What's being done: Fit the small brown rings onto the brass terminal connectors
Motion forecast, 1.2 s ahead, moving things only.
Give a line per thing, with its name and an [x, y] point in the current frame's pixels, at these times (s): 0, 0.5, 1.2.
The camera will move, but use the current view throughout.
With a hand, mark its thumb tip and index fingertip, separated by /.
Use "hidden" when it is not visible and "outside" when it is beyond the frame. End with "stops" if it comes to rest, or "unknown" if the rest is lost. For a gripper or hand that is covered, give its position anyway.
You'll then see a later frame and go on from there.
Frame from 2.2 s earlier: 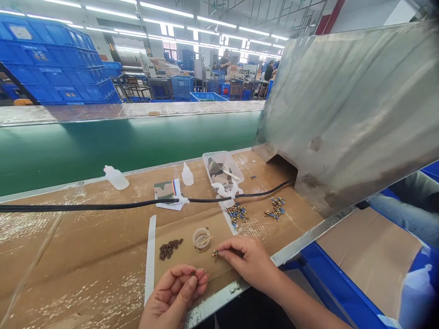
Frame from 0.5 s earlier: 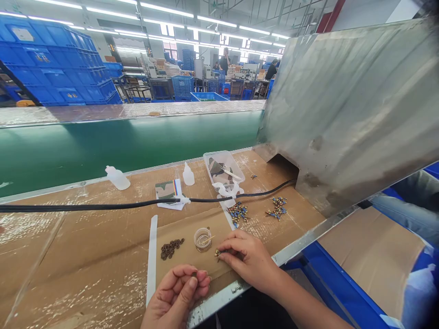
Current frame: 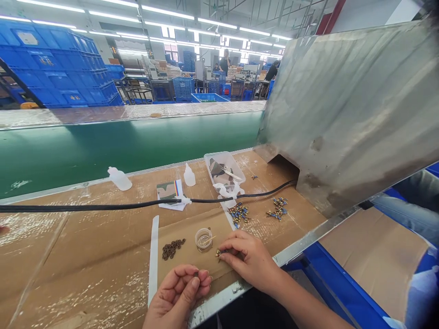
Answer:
left hand: [203, 278]/[197, 272] [178, 256]/[175, 250] [172, 206]/[173, 204]
right hand: [224, 256]/[218, 253] [227, 246]/[222, 248] [185, 208]/[180, 202]

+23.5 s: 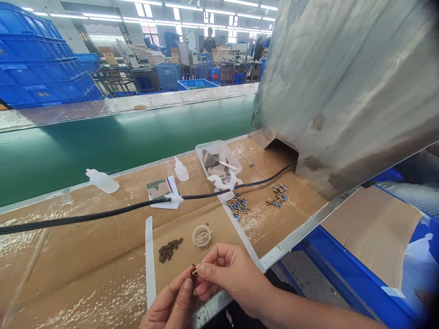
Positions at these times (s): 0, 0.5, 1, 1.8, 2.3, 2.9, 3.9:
brass terminal connector: [195, 271] [196, 266] [223, 237] [220, 242] stops
right hand: [197, 266]/[202, 270] [199, 263]/[203, 267] [222, 238]/[226, 240] [223, 243]/[225, 247] stops

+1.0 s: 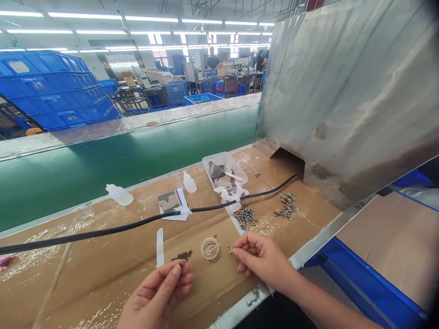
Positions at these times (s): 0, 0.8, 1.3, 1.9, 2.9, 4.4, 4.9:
small brown ring: hidden hidden hidden hidden [177, 272] hidden [203, 277]
left hand: [183, 262]/[181, 258] [180, 220]/[184, 220] [174, 215]/[180, 212] [166, 234]/[171, 226] [173, 280]/[176, 275] unknown

